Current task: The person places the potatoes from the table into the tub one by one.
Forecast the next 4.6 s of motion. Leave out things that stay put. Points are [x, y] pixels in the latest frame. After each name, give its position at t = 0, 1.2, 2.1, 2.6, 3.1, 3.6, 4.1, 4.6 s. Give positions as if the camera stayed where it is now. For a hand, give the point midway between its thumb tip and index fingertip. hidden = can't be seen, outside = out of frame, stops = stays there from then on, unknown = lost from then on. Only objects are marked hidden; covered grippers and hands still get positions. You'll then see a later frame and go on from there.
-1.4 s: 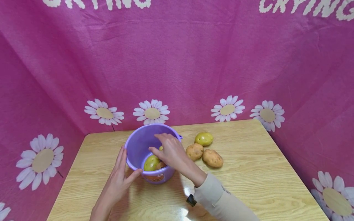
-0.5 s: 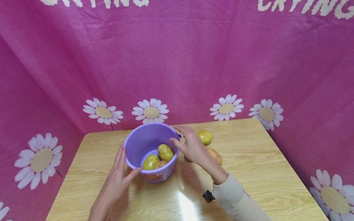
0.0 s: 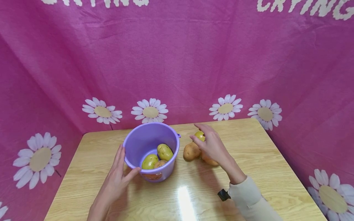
brown potato: [210, 159] [210, 159] [210, 159] [210, 157] [209, 157] [209, 156] [211, 156] [213, 151]
right hand: [194, 129] [220, 131] [214, 147] [212, 152] [212, 153] [212, 153] [212, 153] [214, 148]

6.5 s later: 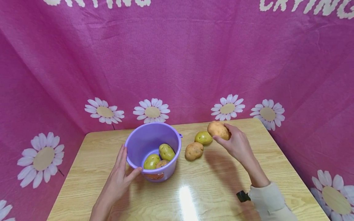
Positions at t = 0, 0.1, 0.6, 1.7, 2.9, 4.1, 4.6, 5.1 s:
brown potato: [218, 130] [216, 130] [198, 128] [153, 138] [147, 161] stops
right hand: [219, 129] [216, 129] [199, 127] [155, 136] [152, 140] [184, 125] [198, 124] [201, 125]

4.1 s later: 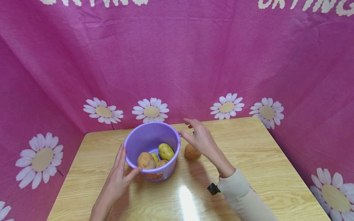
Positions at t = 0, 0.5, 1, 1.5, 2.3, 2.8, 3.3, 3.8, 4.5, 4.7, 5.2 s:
right hand: [183, 125] [197, 123] [200, 124] [199, 134] [198, 144] [196, 146] [195, 146] [194, 147] [192, 146] stops

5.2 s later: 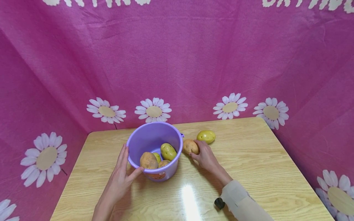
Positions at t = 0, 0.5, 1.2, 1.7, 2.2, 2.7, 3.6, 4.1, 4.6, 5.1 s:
brown potato with dark eyes: [191, 147] [192, 140] [195, 129] [196, 122] [196, 121] [188, 121] [162, 128] [155, 132] [155, 145] [155, 145]
right hand: [193, 145] [196, 139] [199, 129] [199, 122] [199, 121] [191, 121] [166, 128] [160, 131] [160, 134] [164, 132]

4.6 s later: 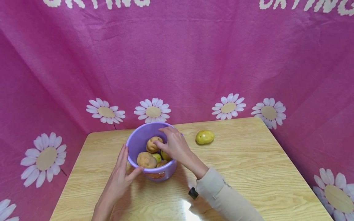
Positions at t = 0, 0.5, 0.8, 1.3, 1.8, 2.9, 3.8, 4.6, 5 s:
right hand: [160, 134] [163, 131] [171, 126] [182, 123] [192, 121] [211, 122] [209, 129] [206, 134] [206, 135]

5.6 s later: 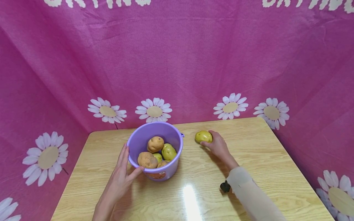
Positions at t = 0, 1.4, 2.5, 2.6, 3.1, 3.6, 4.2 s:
yellow-green potato: [204, 138] [203, 138] [208, 126] [208, 125] [210, 117] [212, 114] [209, 114]
right hand: [205, 136] [205, 136] [209, 126] [210, 125] [211, 117] [213, 114] [210, 114]

